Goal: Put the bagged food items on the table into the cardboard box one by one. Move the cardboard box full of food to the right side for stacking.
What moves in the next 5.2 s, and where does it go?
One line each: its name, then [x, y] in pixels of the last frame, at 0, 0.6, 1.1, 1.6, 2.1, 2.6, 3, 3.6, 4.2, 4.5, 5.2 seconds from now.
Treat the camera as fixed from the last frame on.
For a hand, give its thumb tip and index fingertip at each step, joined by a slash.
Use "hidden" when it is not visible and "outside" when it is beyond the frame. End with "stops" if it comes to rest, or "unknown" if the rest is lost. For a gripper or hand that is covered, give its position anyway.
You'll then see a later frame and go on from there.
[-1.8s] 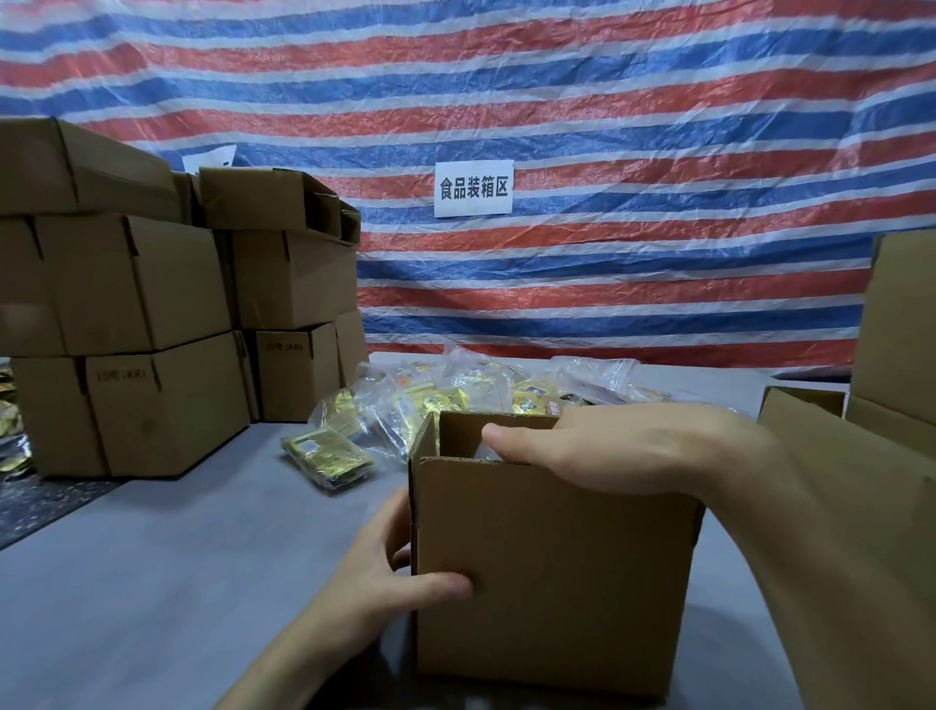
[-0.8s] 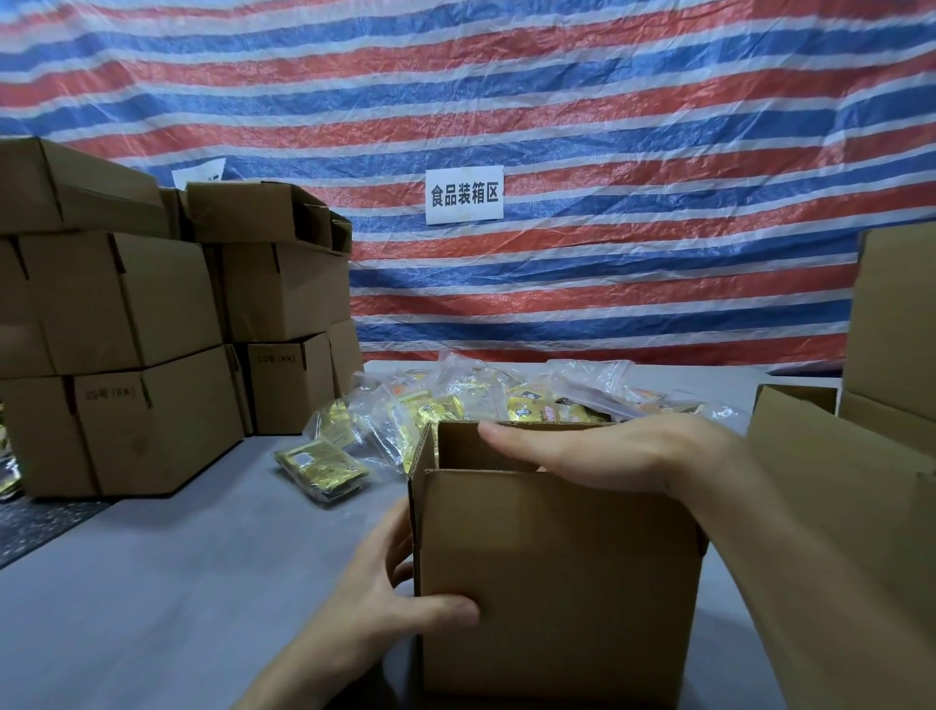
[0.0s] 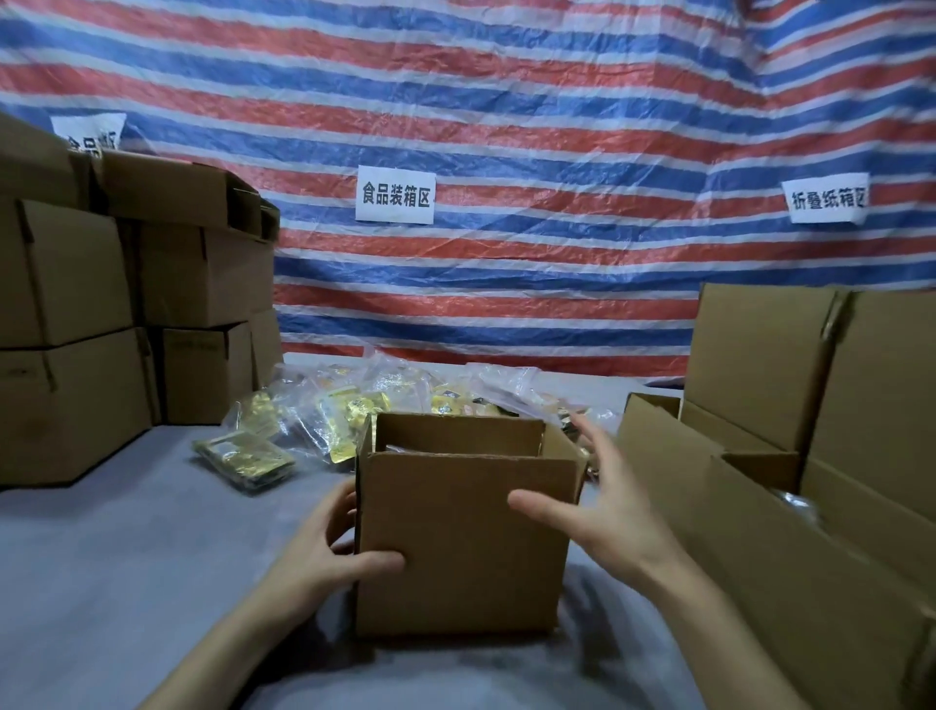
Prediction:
open brown cardboard box: [465, 527] [490, 526] [569, 502] [620, 439] [800, 405] [858, 432] [879, 438] [884, 431] [749, 394] stops
clear plastic food bag: [399, 448] [480, 418] [553, 392] [635, 334] [813, 258] [887, 293] hidden hidden hidden hidden hidden
left hand: [399, 571]/[390, 489] [421, 522]/[427, 496] [495, 454]/[499, 442] [550, 379]/[557, 399] [716, 316]/[703, 336] [816, 333]/[771, 370] [768, 374]/[739, 382] [772, 395]/[735, 370] [661, 465]/[659, 430] [384, 493]/[393, 474] [42, 283]/[16, 193]
right hand: [510, 490]/[557, 406] [531, 628]/[575, 531] [599, 584]/[694, 495] [673, 538]/[800, 414] [899, 427]/outside outside outside outside [632, 430]/[632, 450] [452, 426]/[445, 465] [310, 388]/[314, 428]

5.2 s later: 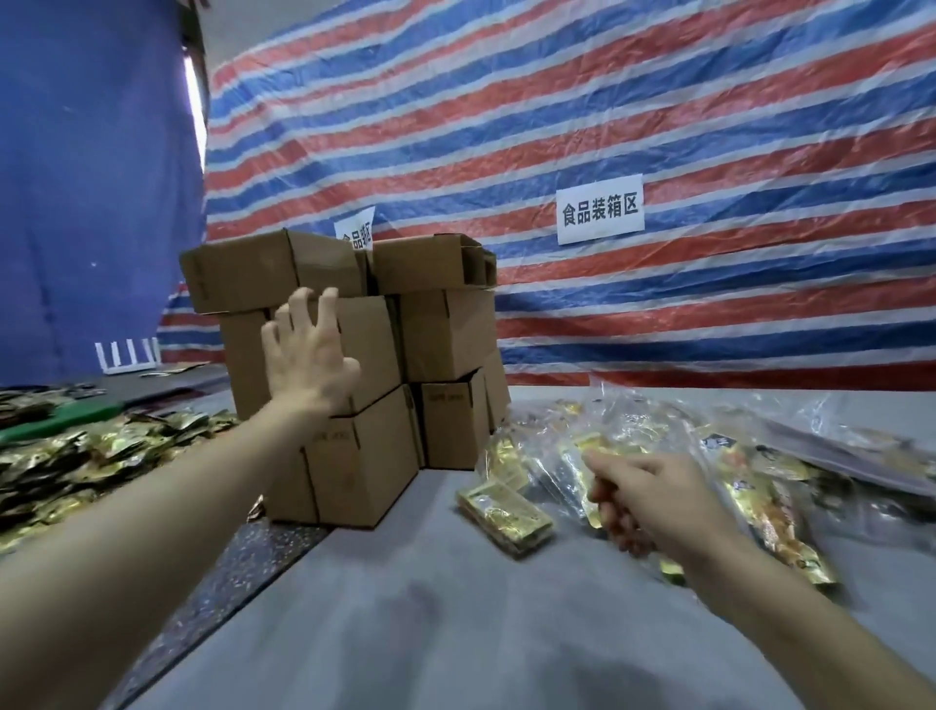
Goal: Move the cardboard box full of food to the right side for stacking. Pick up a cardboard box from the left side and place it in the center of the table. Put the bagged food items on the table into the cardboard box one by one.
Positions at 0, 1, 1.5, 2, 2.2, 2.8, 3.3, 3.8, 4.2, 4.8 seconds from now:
open brown cardboard box: [271, 269] [287, 260] [438, 261] [775, 495] [817, 517] [718, 633] [724, 642] [729, 642] [732, 633] [736, 638]
left hand: [350, 368]/[332, 299] [283, 300]/[291, 222] [376, 317]/[388, 219] [653, 561]/[681, 480] [689, 621]/[643, 493] [666, 647]/[628, 562] [683, 691]/[641, 579] [690, 679]/[643, 572] [687, 667]/[658, 575] [695, 669]/[646, 572]
right hand: [585, 465]/[601, 518] [594, 382]/[603, 454] [669, 344]/[661, 433] [927, 486]/[867, 493] outside/[929, 567] outside/[852, 594] outside/[896, 626] [819, 550]/[829, 536] [854, 495]/[849, 468] [872, 397]/[865, 374]

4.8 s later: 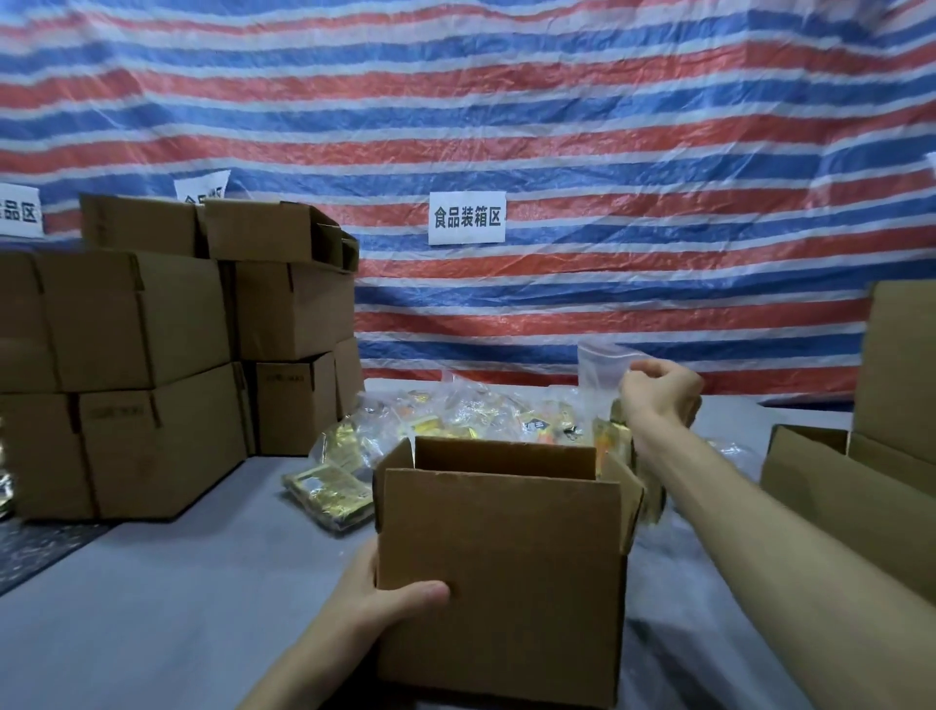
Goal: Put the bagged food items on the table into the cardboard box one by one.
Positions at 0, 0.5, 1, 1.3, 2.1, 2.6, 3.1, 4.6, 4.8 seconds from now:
open brown cardboard box: [505, 571] [522, 560] [557, 596] [562, 595] [563, 592] [562, 590] [562, 588] [570, 599] [567, 598]
clear zip bag of yellow snack packets: [617, 425] [621, 404] [650, 362] [638, 321] [580, 357] [618, 465] [611, 464] [614, 535] hidden
left hand: [461, 597]/[446, 528] [483, 599]/[458, 513] [517, 620]/[485, 529] [518, 621]/[485, 524] [512, 621]/[485, 537] [506, 624]/[483, 532] [507, 628]/[478, 535] [511, 643]/[477, 528] [508, 644]/[477, 532]
right hand: [630, 380]/[627, 363] [607, 393]/[608, 370] [661, 312]/[678, 260] [711, 280]/[736, 230] [674, 294]/[684, 247] [590, 434]/[550, 404] [568, 427]/[567, 393] [561, 453]/[545, 435] [507, 472]/[533, 517]

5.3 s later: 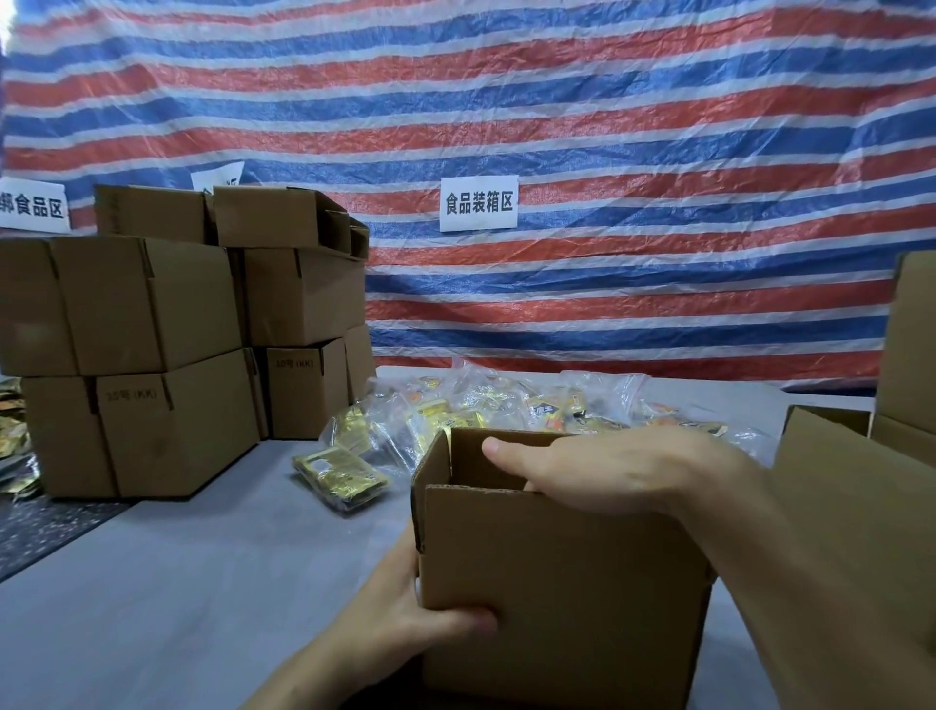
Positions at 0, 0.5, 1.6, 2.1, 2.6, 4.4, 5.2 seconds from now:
open brown cardboard box: [563, 574] [501, 553] [456, 524] [468, 526] [487, 533] [570, 591] [575, 585]
clear zip bag of gold snack packets: hidden hidden [604, 484] [626, 486] [645, 457] [602, 323] [541, 420]
left hand: [495, 620]/[474, 509] [448, 589]/[438, 509] [415, 555]/[401, 493] [430, 563]/[413, 497] [449, 570]/[428, 495] [514, 629]/[497, 528] [500, 616]/[478, 519]
right hand: [475, 438]/[506, 486] [602, 305]/[579, 381] [607, 462]/[585, 427] [606, 478]/[619, 477] [653, 359]/[649, 379] [689, 207]/[639, 191] [558, 331]/[534, 350]

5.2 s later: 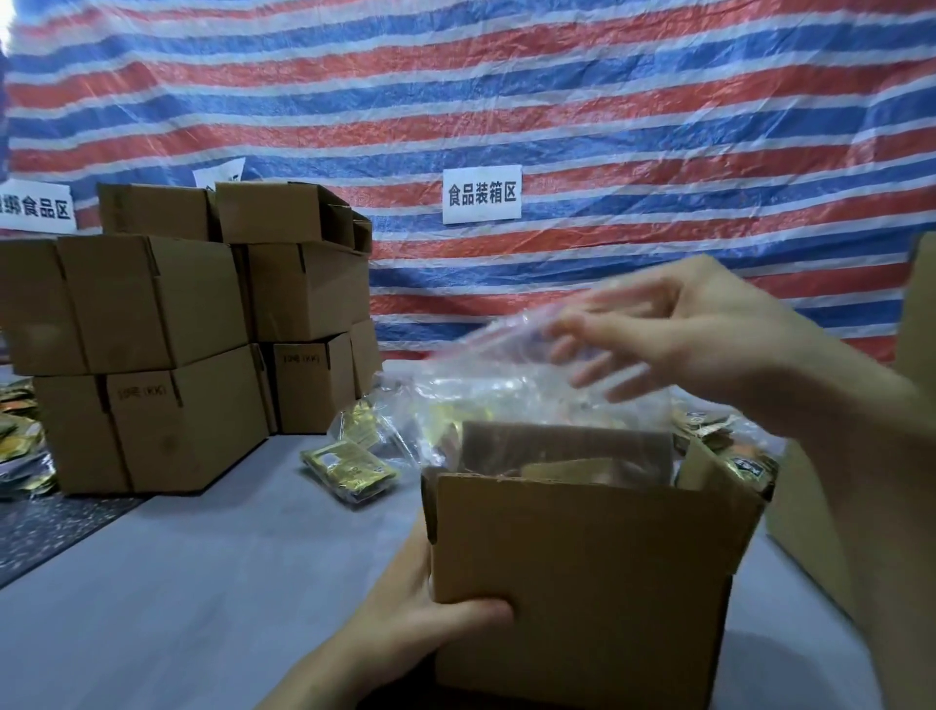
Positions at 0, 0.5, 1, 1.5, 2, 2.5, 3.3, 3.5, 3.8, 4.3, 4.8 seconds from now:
open brown cardboard box: [585, 574] [576, 567] [569, 561] [568, 560] [566, 556] [565, 558] [570, 569] [569, 565] [571, 566] [568, 568] [573, 573]
clear zip bag of gold snack packets: [548, 410] [563, 427] [517, 434] [528, 427] [513, 428] [495, 436] [535, 448] [521, 443] [541, 434] [498, 436] hidden
left hand: [510, 606]/[487, 510] [505, 606]/[475, 494] [510, 602]/[476, 496] [508, 597]/[474, 498] [505, 595]/[469, 491] [504, 592]/[469, 497] [496, 606]/[472, 508] [504, 599]/[471, 501] [498, 604]/[473, 508] [506, 597]/[475, 505] [504, 606]/[473, 500]
right hand: [565, 319]/[540, 339] [594, 393]/[596, 400] [550, 426]/[548, 441] [598, 424]/[592, 450] [560, 421]/[563, 453] [550, 436]/[545, 460] [588, 432]/[554, 439] [593, 438]/[543, 436] [575, 422]/[546, 380] [528, 440]/[524, 464] [469, 440]/[504, 513]

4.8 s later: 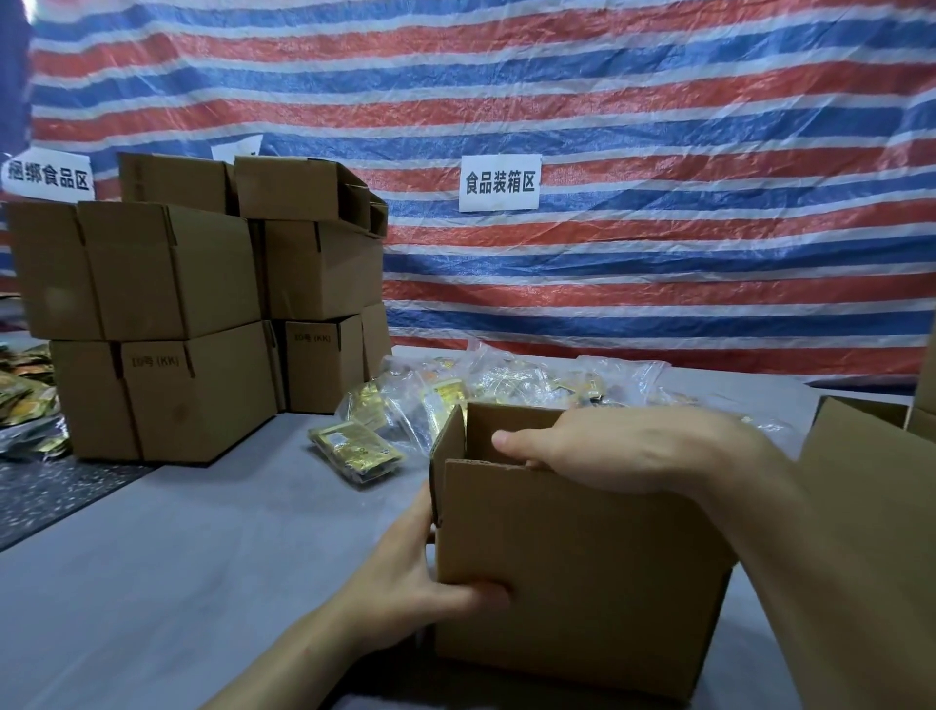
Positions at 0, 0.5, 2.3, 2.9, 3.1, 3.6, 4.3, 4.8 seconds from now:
open brown cardboard box: [579, 564] [582, 552] [728, 567] [710, 540] [717, 507] [735, 428] [714, 424] [752, 340]
clear zip bag of gold snack packets: hidden hidden [700, 451] [697, 421] hidden hidden hidden hidden
left hand: [508, 592]/[481, 485] [516, 587]/[488, 475] [715, 650]/[626, 441] [626, 454]/[634, 512] unknown
right hand: [481, 424]/[512, 499] [518, 363]/[530, 426] [812, 532]/[709, 545] [805, 497]/[712, 505] unknown

